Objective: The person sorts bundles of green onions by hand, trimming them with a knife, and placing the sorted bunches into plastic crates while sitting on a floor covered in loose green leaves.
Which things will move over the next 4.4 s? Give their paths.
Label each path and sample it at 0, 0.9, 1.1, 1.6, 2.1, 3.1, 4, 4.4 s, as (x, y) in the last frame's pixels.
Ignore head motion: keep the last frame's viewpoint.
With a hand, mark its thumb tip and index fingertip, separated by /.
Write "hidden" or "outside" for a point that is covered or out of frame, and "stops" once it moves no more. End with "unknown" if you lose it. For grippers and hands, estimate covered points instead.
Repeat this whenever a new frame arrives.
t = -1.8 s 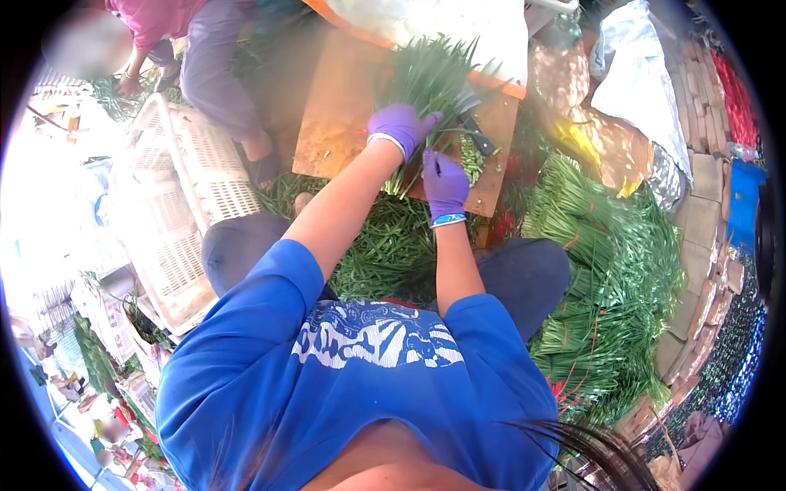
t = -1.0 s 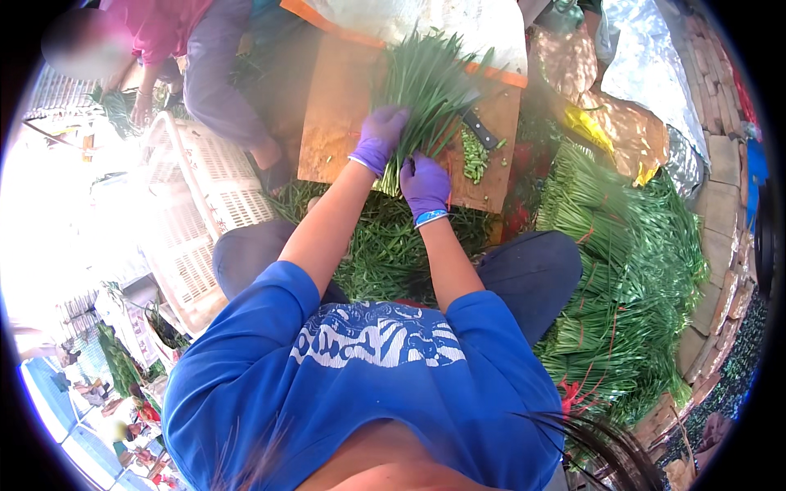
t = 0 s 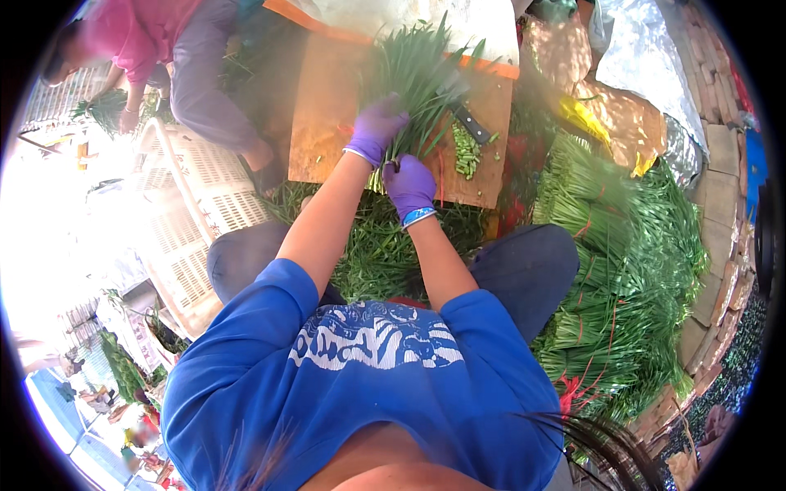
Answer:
large bunch of trimmed green onions: (410, 93) (407, 102) (408, 97) (407, 97) (395, 103) (415, 118) (416, 89) (404, 124)
left hand: (409, 114)/(397, 96) (389, 114)/(388, 102) (393, 118)/(390, 105) (395, 125)/(393, 112) (389, 180)/(403, 161) (388, 230)/(399, 212) (425, 152)/(397, 133) (238, 253)/(207, 238)
right hand: (391, 164)/(399, 168) (433, 119)/(447, 114) (398, 131)/(426, 117) (400, 110)/(431, 109) (387, 119)/(440, 102) (409, 126)/(457, 111) (433, 123)/(420, 121) (480, 184)/(480, 174)

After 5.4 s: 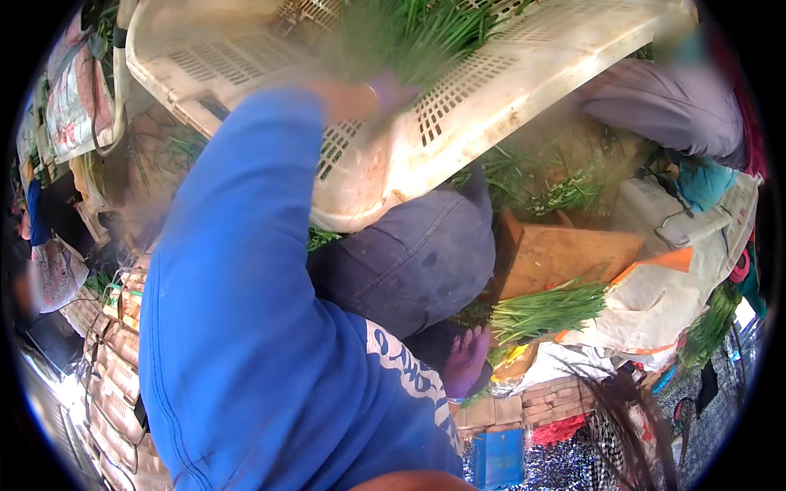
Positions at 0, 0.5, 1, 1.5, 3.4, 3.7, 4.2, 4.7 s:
handful of long green onions: (411, 37) (416, 42) outside outside (24, 266) (28, 217) outside (434, 15)
white perforated plastic crate: (368, 80) (347, 59) outside outside stops
left hand: (431, 92)/(395, 79) (426, 97)/(424, 102) (399, 57)/(394, 57) (217, 25)/outside (123, 320)/(108, 253) (132, 292)/(119, 211) (337, 80)/(353, 4) (388, 78)/(380, 14)
right hand: (488, 344)/(489, 330) (483, 339)/(483, 323) (454, 330)/(457, 314) (509, 273)/(500, 267) (471, 225)/(469, 225) (472, 223)/(463, 222) (449, 232)/(447, 234) (431, 264)/(434, 264)

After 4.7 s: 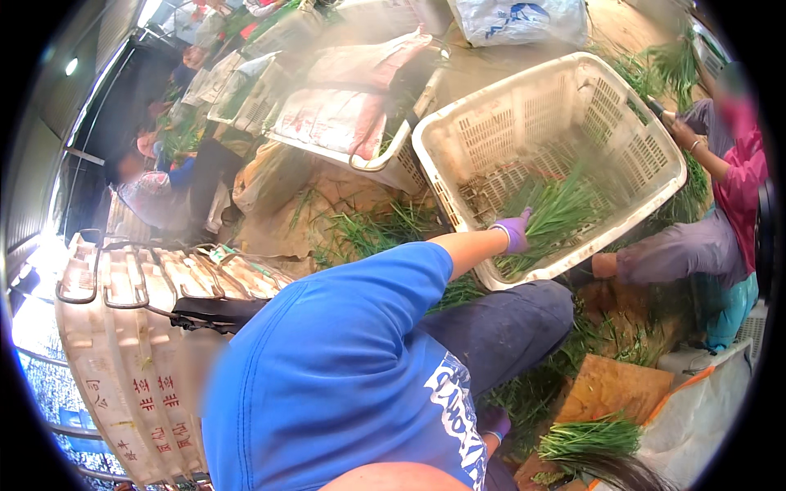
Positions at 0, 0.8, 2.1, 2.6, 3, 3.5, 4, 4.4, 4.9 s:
handful of long green onions: (555, 215) (531, 214) stops
left hand: (521, 246)/(528, 207) (471, 242)/(481, 190) (384, 300)/(396, 261) (426, 282)/(441, 243) (452, 282)/(468, 249) (466, 300)/(487, 271) (454, 310)/(476, 281) (495, 348)/(528, 321) (543, 425)/(559, 426)

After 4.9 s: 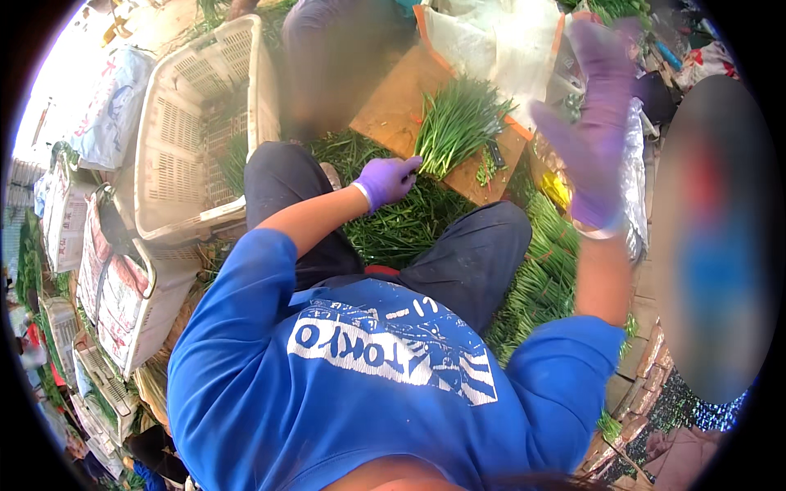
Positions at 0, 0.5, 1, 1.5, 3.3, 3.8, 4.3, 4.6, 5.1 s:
left hand: (415, 177)/(421, 162) (440, 172)/(433, 165) (427, 174)/(440, 155) (426, 188)/(422, 185) (404, 157)/(391, 159) (408, 152)/(401, 153) (393, 202)/(391, 205) (399, 196)/(390, 202) (432, 149)/(420, 157)

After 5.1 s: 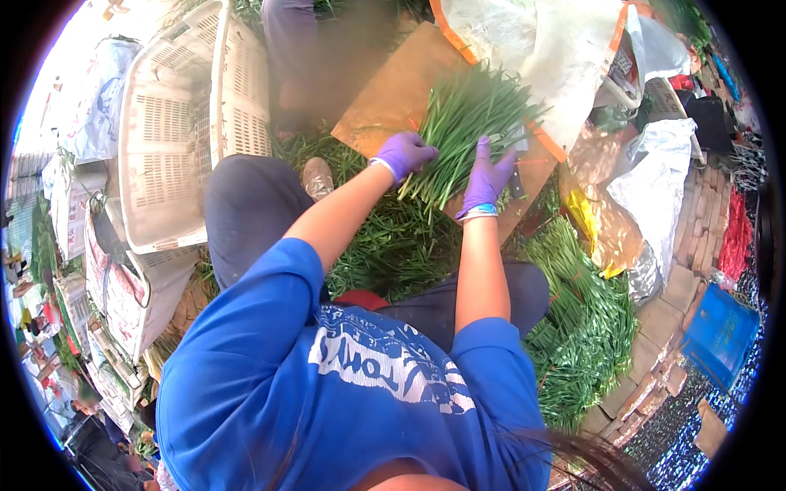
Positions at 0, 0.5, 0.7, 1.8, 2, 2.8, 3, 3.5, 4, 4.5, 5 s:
handful of long green onions: hidden hidden hidden hidden hidden hidden hidden hidden hidden (198, 181) (251, 160)
white perforated plastic crate: (190, 125) (190, 125) (190, 125) (190, 125) (190, 125) (190, 125) (190, 125) (190, 125) (190, 125) (190, 125) (212, 184)
left hand: (437, 153)/(424, 160) (433, 223)/(425, 224) (427, 217)/(422, 231) (397, 165)/(422, 164) (405, 195)/(401, 183) (405, 127)/(407, 119) (402, 127)/(400, 121) (418, 131)/(431, 104) (418, 137)/(432, 131) (193, 207)/(198, 191) (283, 181)/(247, 174)
right hand: (485, 139)/(514, 150) (443, 174)/(420, 171) (457, 194)/(434, 185) (422, 249)/(421, 249) (412, 236)/(405, 233) (525, 154)/(520, 154) (514, 167)/(510, 171) (495, 214)/(493, 213) (505, 230)/(501, 222) (343, 107)/(335, 97) (235, 106)/(263, 60)

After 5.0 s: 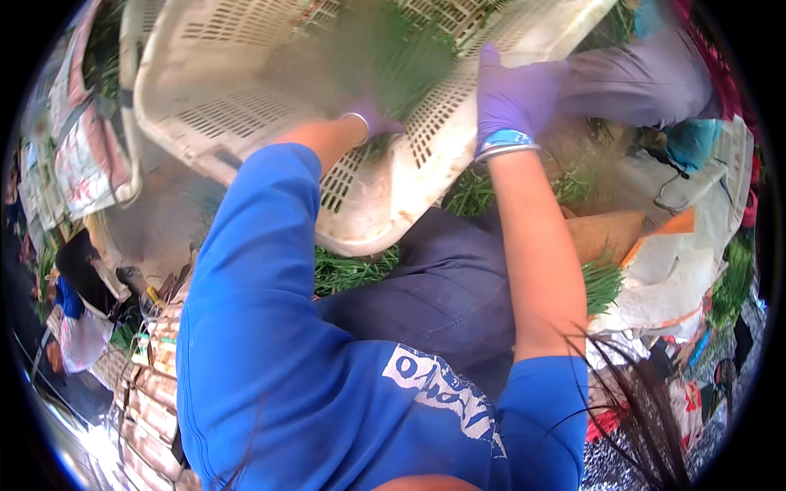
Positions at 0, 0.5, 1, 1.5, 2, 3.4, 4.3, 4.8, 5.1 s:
handful of long green onions: (387, 68) (376, 76) (288, 50) (550, 410) (536, 429) (521, 403) (483, 405) (580, 365) (573, 353)
white perforated plastic crate: (350, 92) (345, 102) (364, 63) (419, 23) stops
left hand: (404, 131)/(363, 73) (363, 115)/(347, 78) (268, 112)/(292, 98) (451, 413)/(502, 379) (512, 410)/(529, 396) (499, 389)/(487, 400) (476, 345)/(526, 333) (545, 363)/(584, 349) (555, 352)/(563, 351)
right hand: (488, 51)/(576, 71) (491, 44)/(550, 67) (495, 50)/(564, 66) (591, 472)/(626, 401) (544, 486)/(557, 465) (574, 433)/(588, 418) (509, 449)/(517, 441) (578, 387)/(599, 369) (576, 375)/(593, 353)

